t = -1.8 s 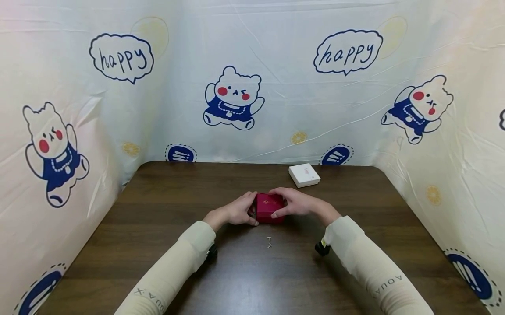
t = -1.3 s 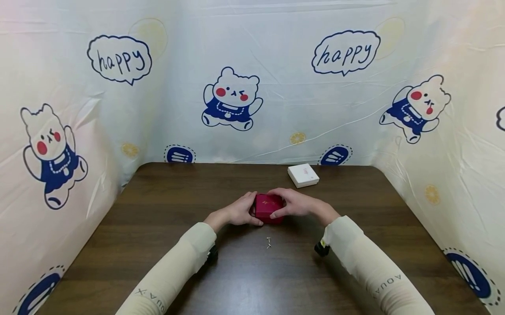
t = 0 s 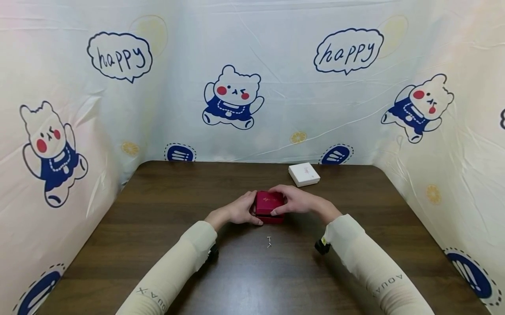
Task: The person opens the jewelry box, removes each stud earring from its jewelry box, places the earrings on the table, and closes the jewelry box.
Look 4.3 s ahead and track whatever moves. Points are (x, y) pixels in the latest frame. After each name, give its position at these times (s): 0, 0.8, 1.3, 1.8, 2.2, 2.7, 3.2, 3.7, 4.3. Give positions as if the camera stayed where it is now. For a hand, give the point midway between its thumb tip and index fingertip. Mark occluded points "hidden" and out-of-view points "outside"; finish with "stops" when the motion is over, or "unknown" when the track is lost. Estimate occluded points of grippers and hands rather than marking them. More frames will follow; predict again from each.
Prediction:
red jewelry box lid: (269, 203) (270, 202) (273, 199) (276, 199) (279, 200) (280, 199) (286, 199) (292, 199) (295, 200)
right hand: (263, 202) (262, 202) (264, 200) (266, 201) (269, 201) (271, 200) (277, 200) (283, 200) (286, 201)

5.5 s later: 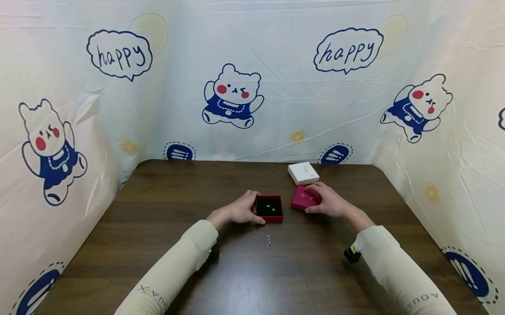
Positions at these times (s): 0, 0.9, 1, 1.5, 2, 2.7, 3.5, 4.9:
right hand: (298, 199) (301, 200) (301, 200) (298, 202) (287, 201) (272, 202) (266, 209) (266, 211)

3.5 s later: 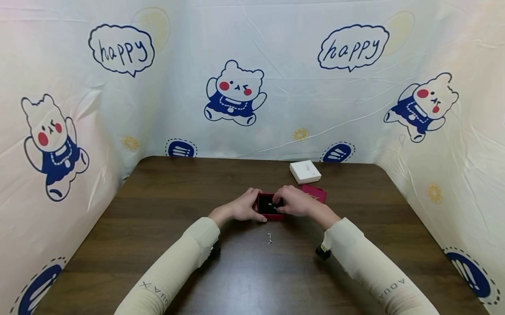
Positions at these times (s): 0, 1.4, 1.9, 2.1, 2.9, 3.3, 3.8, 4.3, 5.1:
right hand: (268, 207) (268, 210) (268, 209) (268, 209) (271, 209) (271, 209) (272, 210) (274, 212) (277, 215)

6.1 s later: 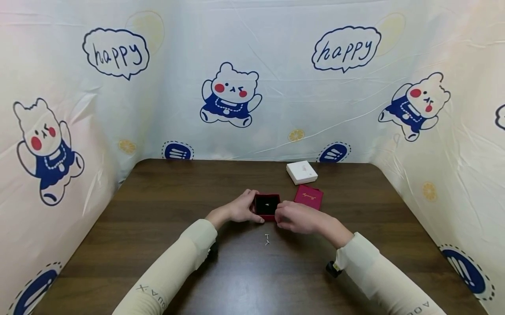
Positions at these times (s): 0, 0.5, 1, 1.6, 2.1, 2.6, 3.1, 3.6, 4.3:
right hand: (271, 226) (267, 235) (265, 237) (267, 226) (268, 221) (266, 214) (262, 207) stops

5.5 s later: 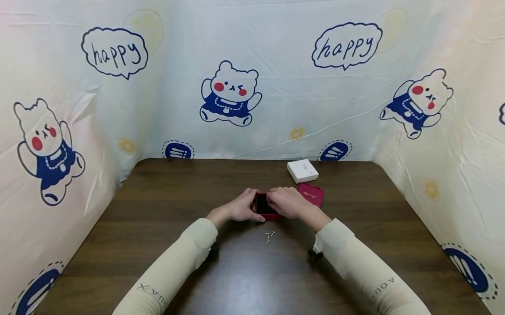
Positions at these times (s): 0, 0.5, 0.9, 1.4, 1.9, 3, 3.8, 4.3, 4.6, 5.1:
right hand: (263, 206) (263, 213) (263, 214) (262, 217) (263, 227) (268, 229) (280, 213) (290, 203) (295, 200) (298, 197)

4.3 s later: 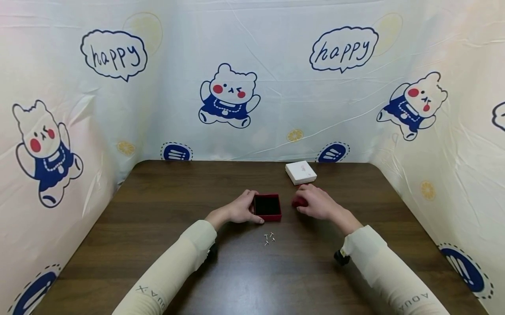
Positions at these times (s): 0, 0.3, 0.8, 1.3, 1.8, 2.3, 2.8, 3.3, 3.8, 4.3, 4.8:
red jewelry box lid: (302, 199) (302, 199) (306, 198) (306, 198) (302, 197) (296, 195) (290, 197) (284, 198) (279, 200) (276, 201) (270, 202)
right hand: (289, 205) (293, 201) (297, 198) (298, 198) (295, 197) (289, 196) (283, 198) (278, 199) (272, 201) (269, 202) (264, 203)

